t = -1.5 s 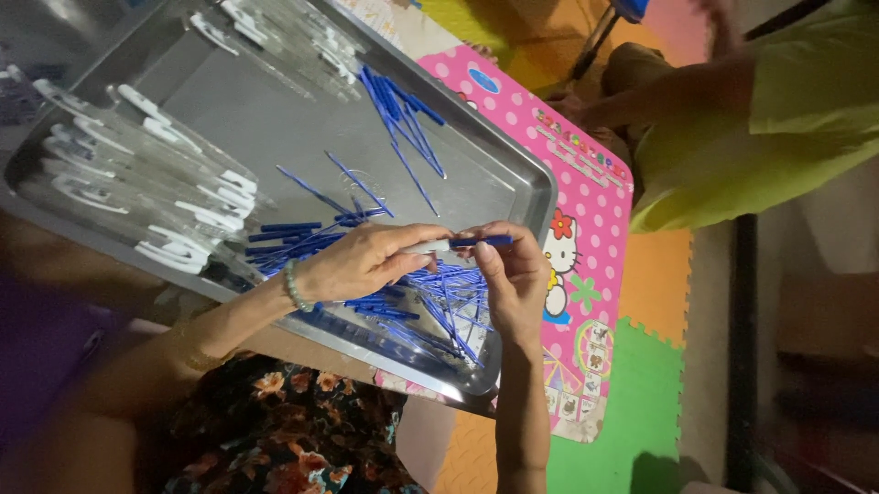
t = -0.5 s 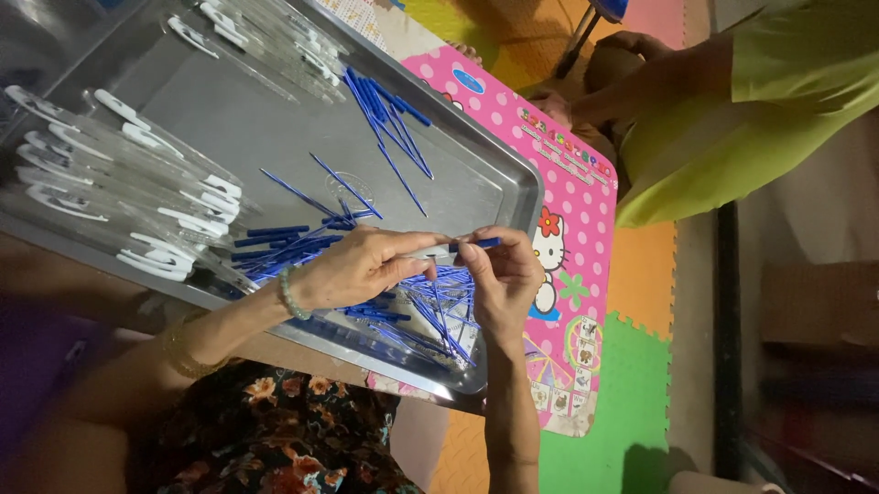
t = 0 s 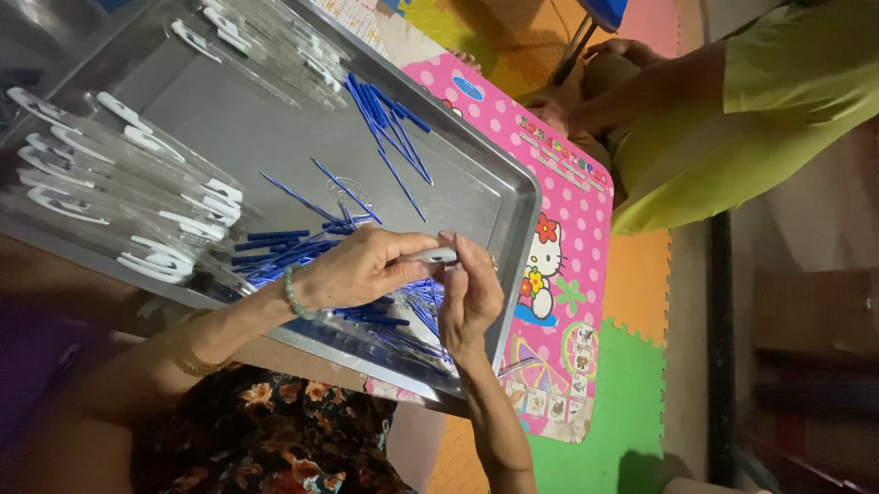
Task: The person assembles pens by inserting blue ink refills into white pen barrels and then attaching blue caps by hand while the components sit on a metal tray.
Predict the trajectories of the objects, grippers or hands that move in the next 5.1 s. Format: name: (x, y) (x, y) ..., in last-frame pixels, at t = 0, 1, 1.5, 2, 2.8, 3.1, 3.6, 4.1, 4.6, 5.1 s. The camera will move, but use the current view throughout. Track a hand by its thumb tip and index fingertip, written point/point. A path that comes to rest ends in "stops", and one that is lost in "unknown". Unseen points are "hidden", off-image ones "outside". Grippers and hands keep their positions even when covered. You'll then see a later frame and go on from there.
blue ink refill: hidden hidden hidden (356, 233) (389, 248) (402, 259) (405, 244) (414, 223) (430, 221) (412, 225)
right hand: (455, 268)/(454, 237) (429, 259)/(426, 243) (399, 263)/(402, 239) (373, 253)/(383, 221) (412, 269)/(410, 266) (421, 277)/(421, 272) (457, 255)/(459, 249) (457, 264)/(460, 252) (472, 269)/(468, 264) (477, 258)/(476, 254)

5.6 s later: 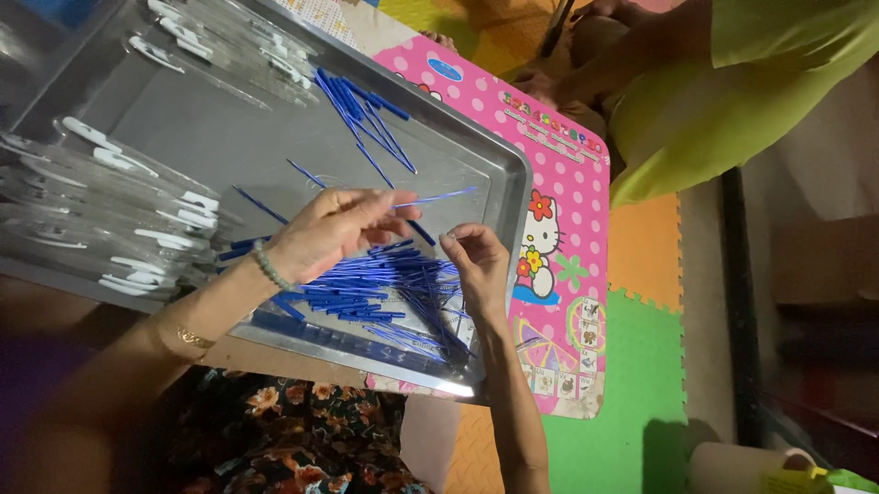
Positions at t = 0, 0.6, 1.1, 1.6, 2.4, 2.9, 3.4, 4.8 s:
blue ink refill: (429, 199) (424, 190) (392, 176) (390, 174) (216, 76) (204, 114) (227, 46) (394, 124)
clear pen barrel with white clip: (198, 74) (198, 74) (198, 74) (198, 74) (198, 74) (230, 100) (373, 215) (383, 203)
left hand: (387, 197)/(416, 193) (412, 231)/(421, 235) (407, 209)/(417, 206) (403, 205)/(412, 203) (264, 136)/(266, 110) (241, 157)/(251, 138) (274, 103)/(280, 80) (390, 203)/(398, 155)
right hand: (443, 237)/(454, 232) (439, 233)/(445, 226) (405, 256)/(411, 246) (405, 256)/(410, 246) (332, 144)/(334, 136) (266, 134)/(263, 124) (385, 231)/(376, 215) (378, 234)/(375, 223)

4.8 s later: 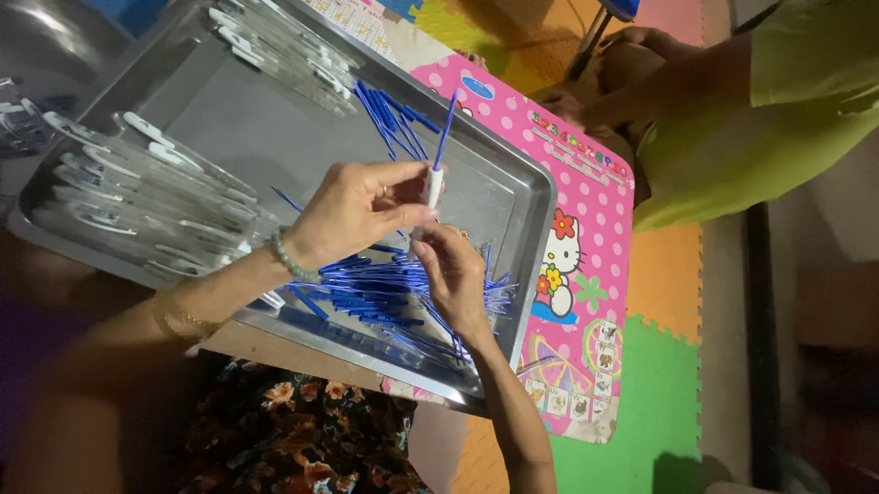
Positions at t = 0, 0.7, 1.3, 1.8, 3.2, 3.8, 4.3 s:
blue ink refill: (444, 140) (351, 235) hidden hidden hidden hidden hidden
clear pen barrel with white clip: (426, 214) (357, 201) (411, 240) (412, 244) (423, 260) (428, 260) (437, 252)
blue pen cap: hidden (437, 236) (466, 241) (472, 243) (480, 245) (477, 245) (467, 248)
left hand: (434, 214)/(443, 170) (369, 190)/(380, 145) (433, 263)/(438, 247) (439, 255)/(441, 250) (441, 270)/(468, 242) (439, 270)/(465, 244) (437, 264)/(461, 243)
right hand: (413, 243)/(411, 232) (437, 250)/(438, 237) (459, 244)/(478, 231) (486, 239)/(492, 226) (483, 244)/(487, 231) (475, 244)/(478, 230) (458, 259)/(463, 233)

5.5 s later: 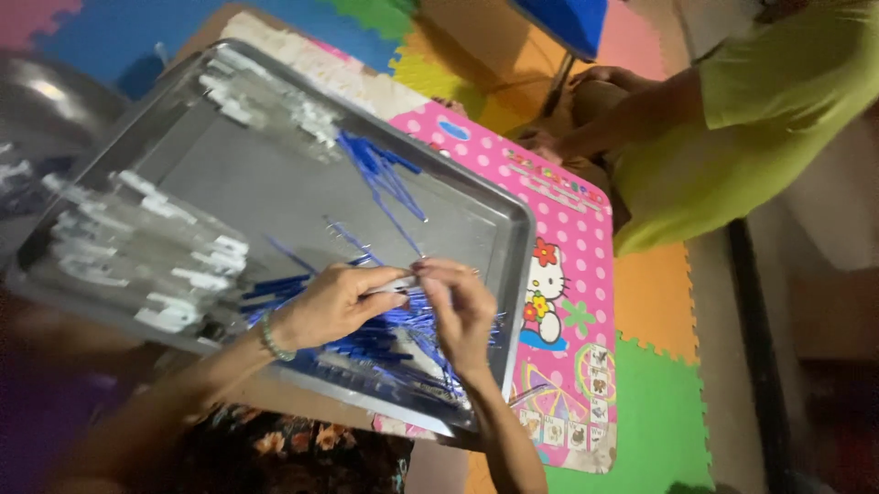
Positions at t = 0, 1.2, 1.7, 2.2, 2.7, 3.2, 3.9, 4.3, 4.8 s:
clear pen barrel with white clip: (387, 287) (405, 287) (407, 305) (412, 302) (417, 300) (404, 292) (405, 301) (404, 306) (403, 308)
blue pen cap: hidden hidden (452, 293) (453, 290) (460, 289) (473, 277) (447, 284) stops
left hand: (398, 300)/(418, 281) (416, 301)/(435, 275) (417, 316)/(448, 286) (417, 316)/(441, 293) (420, 311)/(452, 286) (411, 300)/(438, 276) (405, 303)/(431, 286) stops
right hand: (422, 276)/(420, 272) (439, 283)/(429, 273) (476, 280)/(471, 281) (475, 279)/(469, 279) (457, 287)/(468, 277) (508, 263)/(514, 255) (472, 269)/(480, 260) (457, 277)/(466, 266) (454, 280)/(467, 269)

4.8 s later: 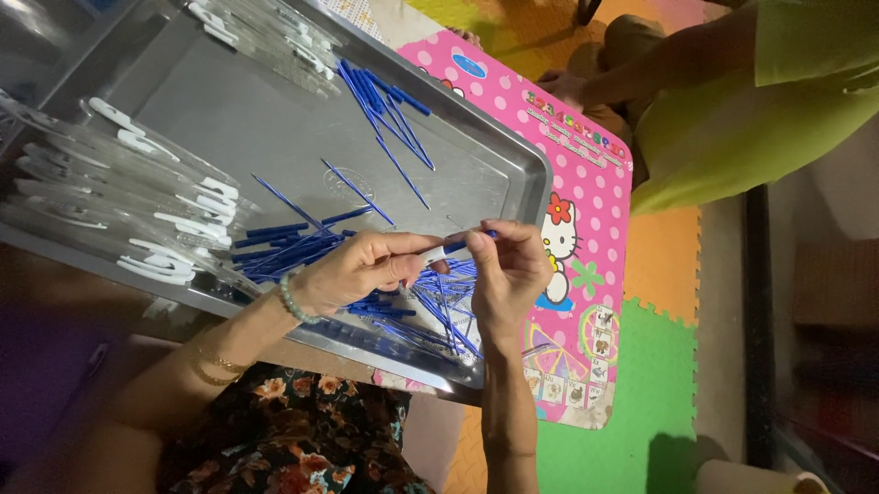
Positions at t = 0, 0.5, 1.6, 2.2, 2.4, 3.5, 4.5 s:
blue pen cap: (470, 240) (469, 241) (465, 240) (456, 242) (460, 240) (466, 216) (463, 222)
left hand: (422, 260)/(452, 244) (420, 261)/(446, 245) (418, 260)/(449, 242) (423, 259)/(455, 241) (424, 260)/(456, 243) (435, 235)/(457, 250) (424, 241)/(435, 264)
right hand: (475, 234)/(489, 222) (469, 233)/(487, 224) (489, 228)/(499, 215) (471, 232)/(478, 219) (468, 232)/(480, 221) (507, 235)/(494, 198) (479, 219)/(462, 207)

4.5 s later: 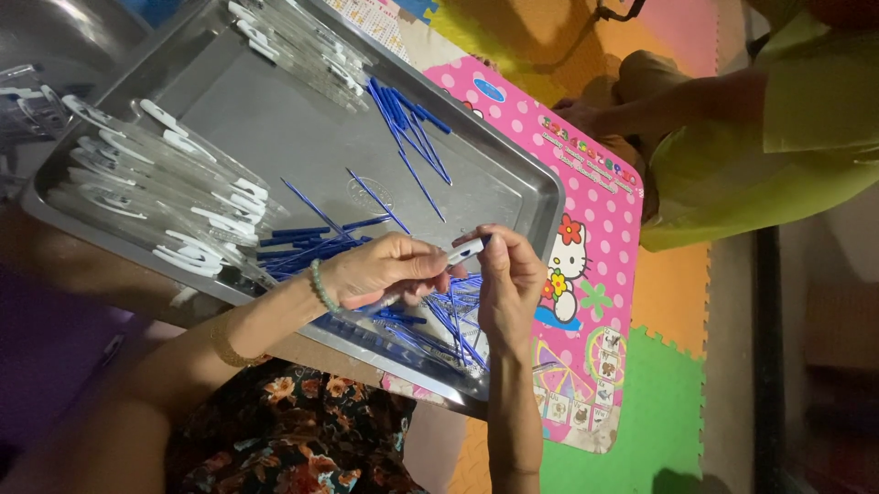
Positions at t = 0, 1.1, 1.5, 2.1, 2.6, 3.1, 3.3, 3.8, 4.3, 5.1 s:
blue pen cap: (483, 242) (482, 258) (484, 262) (481, 268) (479, 269) (466, 273) (475, 273) (501, 269) (491, 268) (494, 267)
left hand: (445, 258)/(454, 280) (445, 280)/(475, 251) (437, 275)/(471, 253) (433, 282)/(465, 256) (432, 278)/(462, 253) (431, 283)/(457, 278) (428, 285)/(460, 269) (422, 281)/(453, 258) (434, 287)/(458, 267) (439, 283)/(455, 263)
right hand: (499, 240)/(483, 228) (499, 251)/(498, 241) (492, 260)/(493, 255) (484, 263)/(486, 257) (484, 262)/(487, 257) (473, 270)/(476, 263) (481, 270)/(487, 267) (539, 258)/(533, 278) (533, 255)/(527, 256) (533, 264)/(525, 252)

